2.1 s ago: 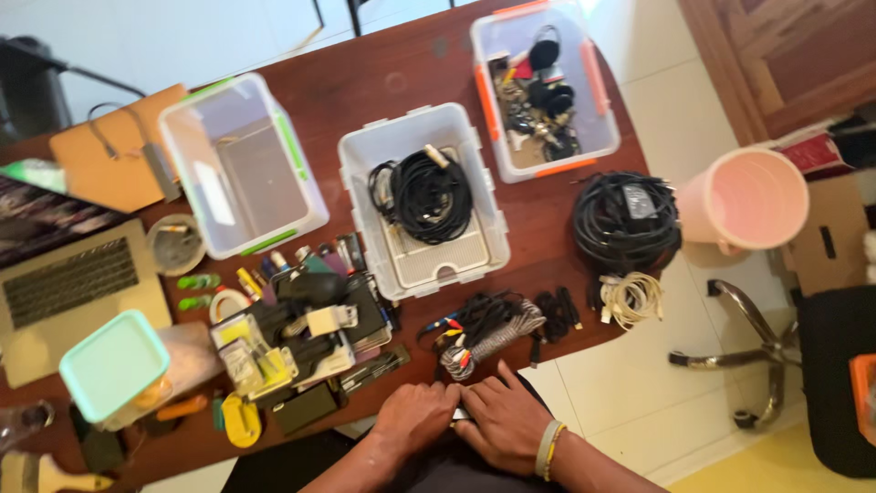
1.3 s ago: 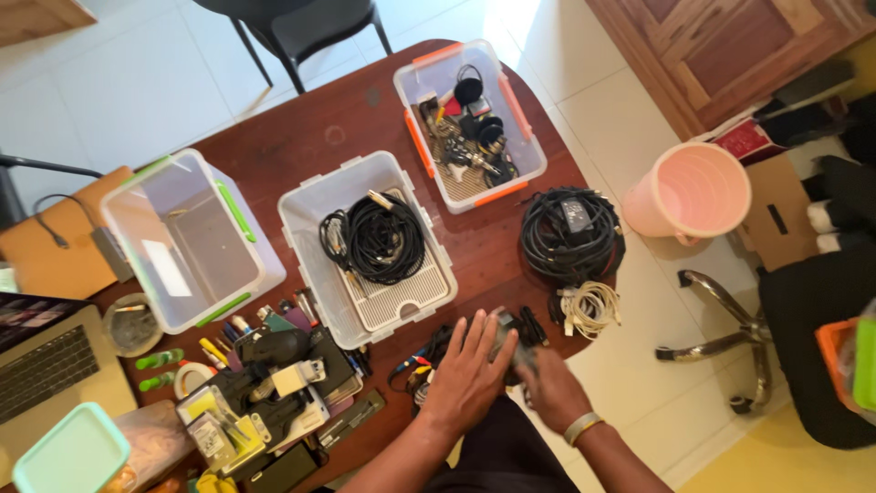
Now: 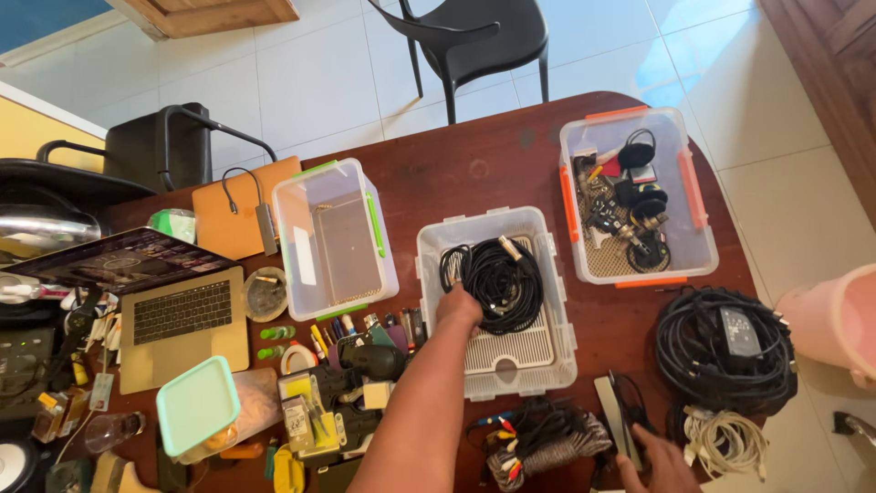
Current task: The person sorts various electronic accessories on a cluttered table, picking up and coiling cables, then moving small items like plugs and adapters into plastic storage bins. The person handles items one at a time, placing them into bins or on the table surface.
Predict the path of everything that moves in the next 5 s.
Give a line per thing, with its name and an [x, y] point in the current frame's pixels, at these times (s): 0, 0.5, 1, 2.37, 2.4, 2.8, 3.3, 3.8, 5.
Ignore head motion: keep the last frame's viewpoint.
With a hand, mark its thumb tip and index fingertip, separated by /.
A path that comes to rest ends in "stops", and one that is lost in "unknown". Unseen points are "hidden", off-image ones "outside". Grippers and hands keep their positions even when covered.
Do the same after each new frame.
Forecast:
black audio cable with gold jack plugs: [454, 270] [447, 259] [480, 389] [639, 416] [638, 416] [623, 407] [631, 406] stops
small bundled black cable: hidden hidden hidden hidden hidden hidden [492, 293] [495, 280] [486, 465]
left hand: [467, 307]/[456, 282] [455, 282]/[458, 287] [474, 395]/[491, 408] [562, 462]/[558, 455] [558, 460]/[555, 452] [511, 414]/[513, 406] [498, 301]/[490, 290] [508, 295]/[492, 290] [457, 419]/[462, 420]
right hand: [620, 452]/[636, 422] [613, 446]/[620, 430] [543, 435]/[507, 406] [650, 411]/[643, 386] [648, 408]/[641, 384] [633, 414]/[656, 390] [642, 439]/[658, 415] [632, 450]/[642, 428] [518, 417]/[495, 395]

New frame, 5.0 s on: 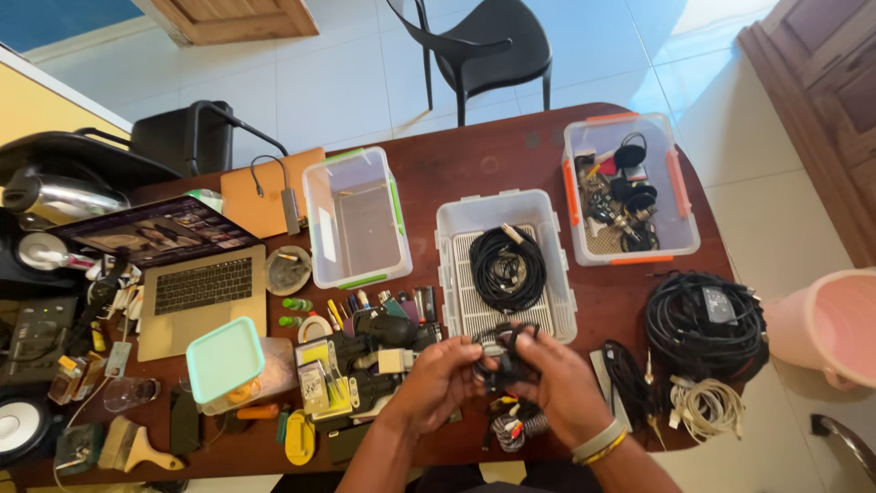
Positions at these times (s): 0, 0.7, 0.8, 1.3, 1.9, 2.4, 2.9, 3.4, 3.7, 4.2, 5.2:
small bundled black cable: [504, 359] [539, 426] [559, 425] [715, 399] [706, 395] stops
large coiled black XLR cable: [506, 268] [506, 268] [506, 268] [506, 268] [506, 268] [502, 266] [500, 271] [501, 269] [499, 270] [501, 270] [492, 281]
left hand: [474, 346]/[478, 349] [521, 413]/[526, 419] [542, 412]/[546, 413] [542, 411]/[540, 409] [509, 332]/[507, 334] [488, 277]/[478, 293] [487, 283]/[471, 289] [489, 273]/[463, 272] [481, 268]/[468, 268] [473, 267]/[474, 264] [441, 282]/[454, 286]
right hand: [527, 340]/[506, 329] [540, 419]/[543, 413] [564, 419]/[565, 413] [722, 389]/[729, 389] [705, 388]/[737, 385] [649, 416]/[666, 399] [645, 415]/[656, 400] [627, 430]/[635, 418] [624, 431]/[630, 419] [618, 428]/[625, 417] [586, 332]/[579, 299]

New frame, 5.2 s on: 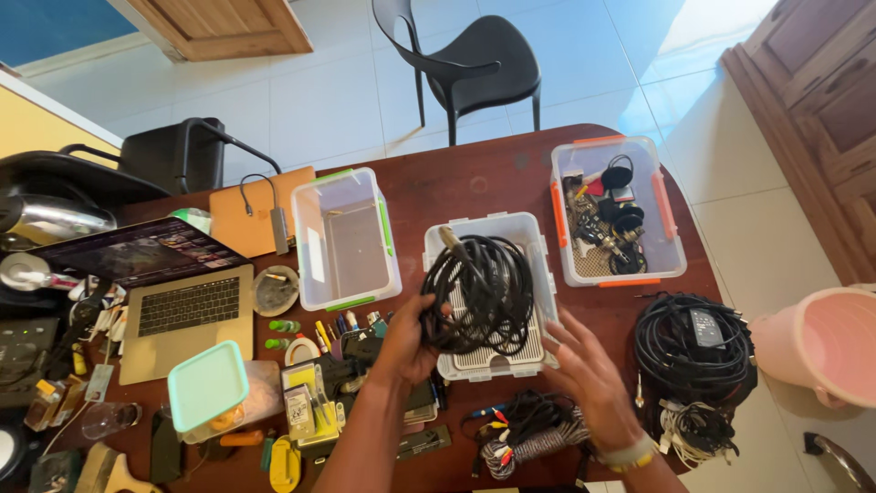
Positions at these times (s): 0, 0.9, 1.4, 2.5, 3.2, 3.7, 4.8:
large coiled black XLR cable: [478, 294] [455, 421] [612, 418] [625, 404] [625, 413] stops
thin black USB cable: hidden [492, 286] [492, 286] [492, 286] [489, 288] [500, 282] [436, 404]
left hand: [427, 295]/[440, 300] [430, 395]/[429, 386] [596, 401]/[579, 385] [611, 403]/[573, 366] [481, 291]/[472, 296] [481, 292]/[484, 301] [420, 370]/[427, 382]
right hand: [570, 348]/[565, 314] [489, 439]/[485, 415] [634, 435]/[640, 423] [652, 420]/[677, 387] [600, 413]/[611, 383] [586, 343]/[582, 328] [469, 382]/[451, 378]

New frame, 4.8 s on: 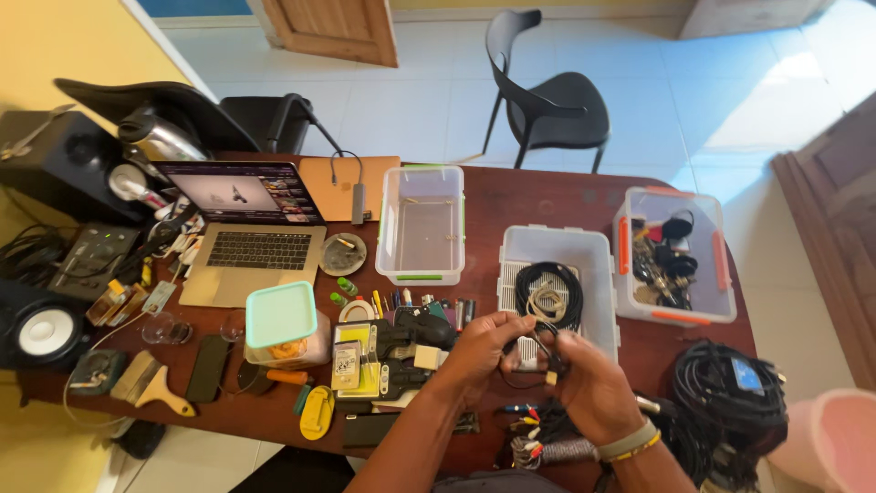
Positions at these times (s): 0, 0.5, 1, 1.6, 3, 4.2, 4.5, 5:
thin black USB cable: [538, 348] [548, 343] [490, 365] [458, 303] [487, 302] [523, 333] [520, 339] [507, 340]
left hand: [527, 317]/[528, 331] [506, 343]/[508, 356] [427, 292]/[435, 301] [382, 256]/[395, 268] [488, 314]/[499, 311] [503, 310]/[522, 323] [504, 313]/[519, 329] [477, 309]/[489, 328]
right hand: [565, 339]/[545, 335] [590, 321]/[571, 339] [620, 360]/[613, 375] [693, 335]/[696, 328] [507, 323]/[497, 309] [545, 347]/[532, 330] [543, 352]/[526, 349] [551, 356]/[537, 353]

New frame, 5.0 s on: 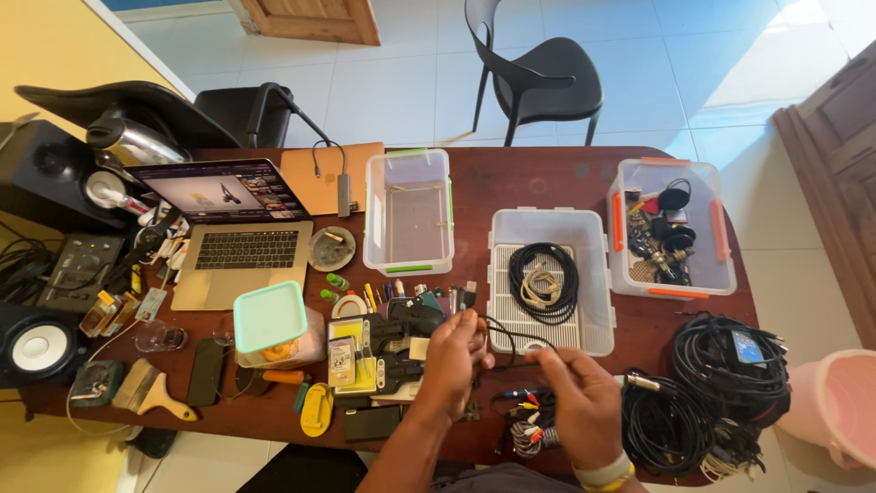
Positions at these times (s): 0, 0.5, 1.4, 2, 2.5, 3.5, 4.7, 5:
thin black USB cable: [501, 342] [494, 347] [521, 348] [520, 350] [528, 360] [549, 365] [533, 371] [524, 375]
left hand: [470, 310]/[483, 329] [476, 313]/[489, 328] [501, 311]/[514, 331] [518, 318]/[518, 335] [523, 338]/[522, 361] [547, 378]/[542, 388] [527, 362]/[513, 346] [522, 367]/[513, 351]
right hand: [548, 356]/[533, 353] [584, 399]/[564, 402] [581, 339]/[561, 333] [543, 341]/[528, 348] [532, 380]/[520, 361] [543, 323]/[552, 320] [527, 402]/[534, 365] [513, 404]/[524, 385]

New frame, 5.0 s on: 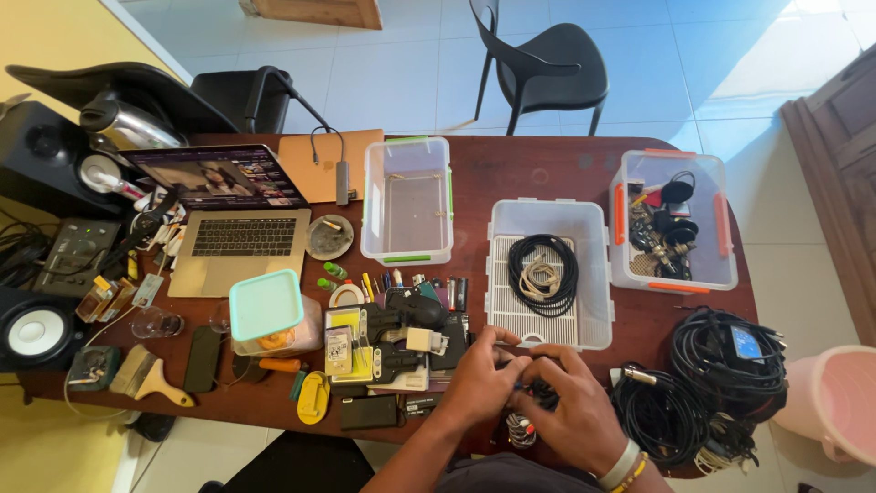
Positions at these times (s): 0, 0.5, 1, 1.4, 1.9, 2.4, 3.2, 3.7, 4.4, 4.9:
thin black USB cable: [526, 367] [527, 348] [532, 365] [541, 355] [547, 345] [546, 344] [562, 363] [549, 358] [533, 383] [558, 378]
left hand: [524, 358]/[515, 343] [500, 339]/[499, 324] [504, 330]/[510, 323] [521, 327]/[523, 320] [533, 308]/[538, 304] [533, 314]/[541, 318] [554, 349]/[544, 309] [555, 350]/[555, 306] [542, 345]/[543, 350] [550, 337]/[519, 323]
right hand: [514, 395]/[525, 376] [541, 380]/[538, 350] [652, 316]/[638, 338] [634, 318]/[606, 325] [564, 353]/[539, 349] [555, 354]/[549, 309] [581, 315]/[565, 302] [566, 345]/[556, 352] [560, 379]/[536, 387] [568, 362]/[577, 354]

